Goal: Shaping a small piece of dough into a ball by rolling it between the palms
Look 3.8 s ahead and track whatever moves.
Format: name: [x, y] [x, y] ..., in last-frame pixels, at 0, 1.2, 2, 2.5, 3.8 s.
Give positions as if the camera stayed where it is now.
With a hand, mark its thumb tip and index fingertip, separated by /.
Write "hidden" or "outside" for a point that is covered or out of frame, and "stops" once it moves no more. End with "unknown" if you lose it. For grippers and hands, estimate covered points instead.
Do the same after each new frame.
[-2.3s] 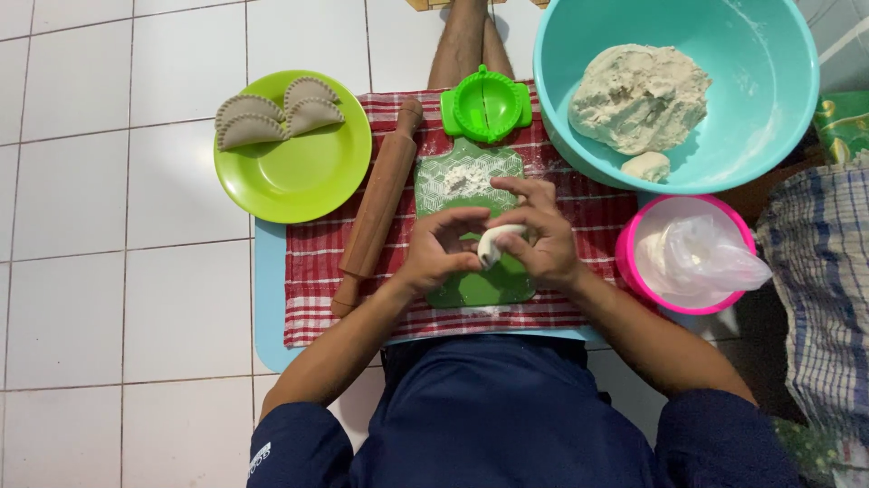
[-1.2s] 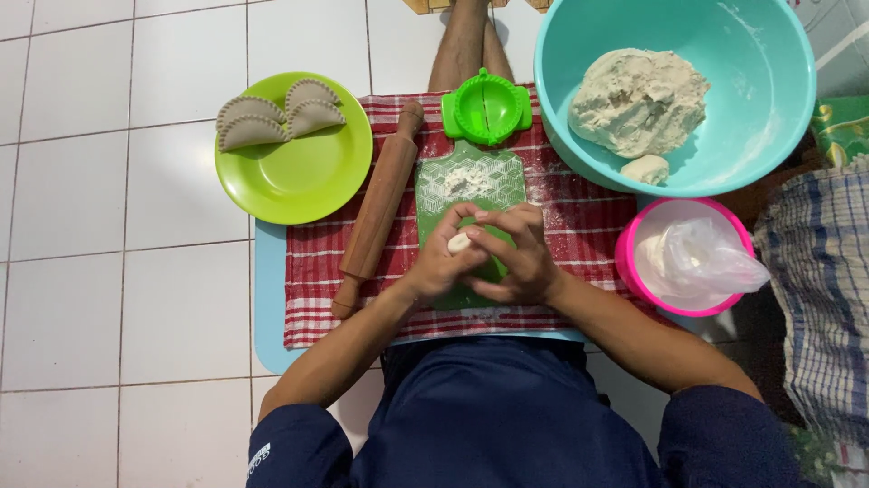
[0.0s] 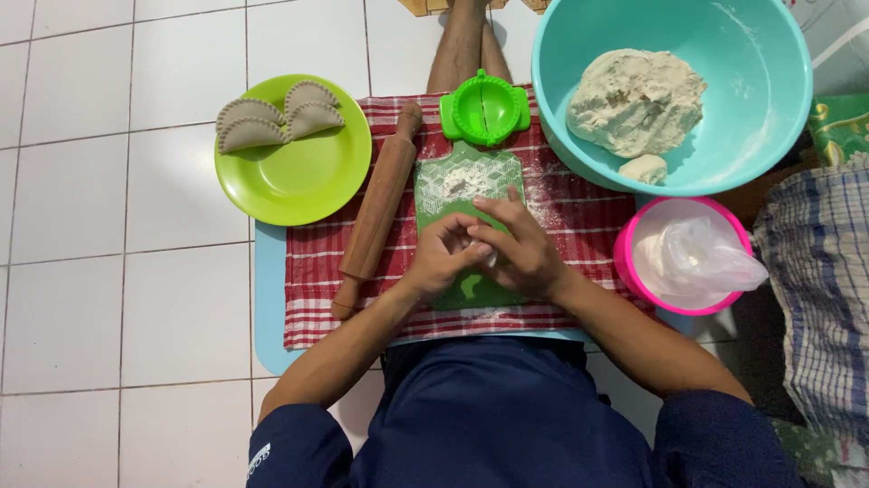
small piece of white dough: [478, 252] [465, 258] [478, 245] [483, 256] [496, 267]
left hand: [487, 247]/[484, 225] [478, 282]/[486, 236] [496, 256]/[497, 257] [489, 263]/[494, 263] [490, 263]/[495, 239]
right hand: [468, 249]/[469, 224] [458, 273]/[464, 266] [474, 251]/[476, 223] [470, 255]/[467, 228] [479, 254]/[469, 227]

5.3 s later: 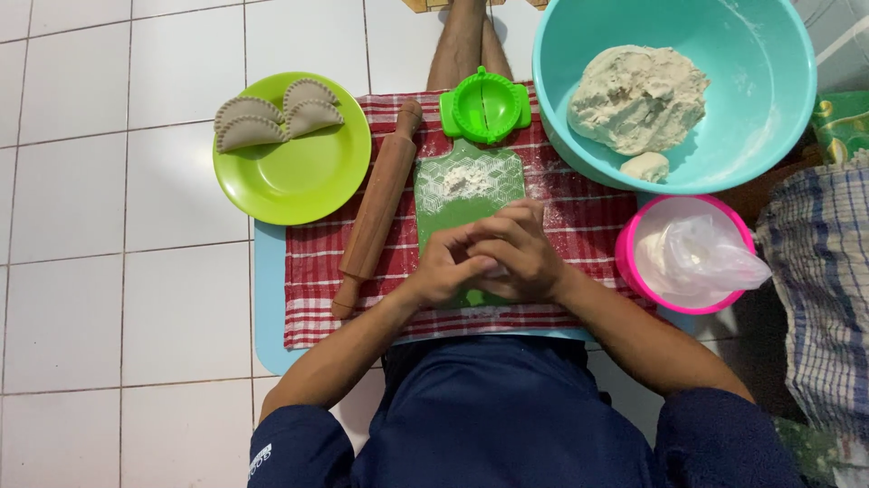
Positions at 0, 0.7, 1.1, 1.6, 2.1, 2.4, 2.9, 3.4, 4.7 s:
small piece of white dough: [492, 267] [467, 248] [467, 268] [448, 249] [453, 260] [448, 247] [470, 244] [465, 245] [477, 241]
left hand: [493, 262]/[498, 246] [492, 255]/[479, 244] [462, 246]/[485, 231] [472, 263]/[464, 232] [436, 213]/[485, 229] [473, 245]/[468, 224] [483, 249]/[496, 221] [490, 252]/[491, 234] [492, 254]/[493, 214]
right hand: [468, 269]/[470, 249] [469, 257]/[467, 231] [455, 264]/[460, 249] [448, 279]/[454, 248] [458, 263]/[452, 251] [455, 280]/[462, 242] [473, 245]/[471, 232] [470, 256]/[467, 231] [475, 247]/[473, 228]

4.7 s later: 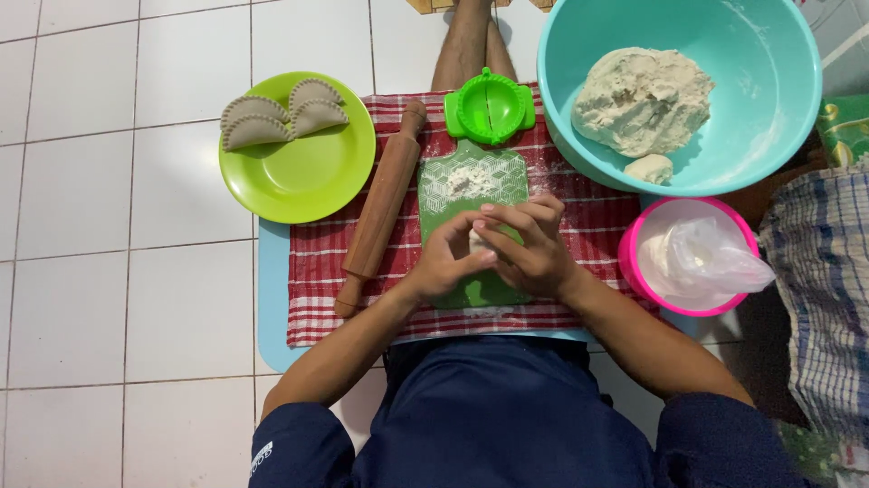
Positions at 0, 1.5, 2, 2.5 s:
small piece of white dough: [479, 241] [443, 238] [460, 232] [473, 247]
left hand: [495, 255]/[496, 215] [470, 237]/[460, 239] [472, 228]/[478, 202] [489, 264]/[486, 200]
right hand: [477, 247]/[475, 228] [460, 268]/[487, 208] [500, 237]/[490, 238] [469, 253]/[473, 229]

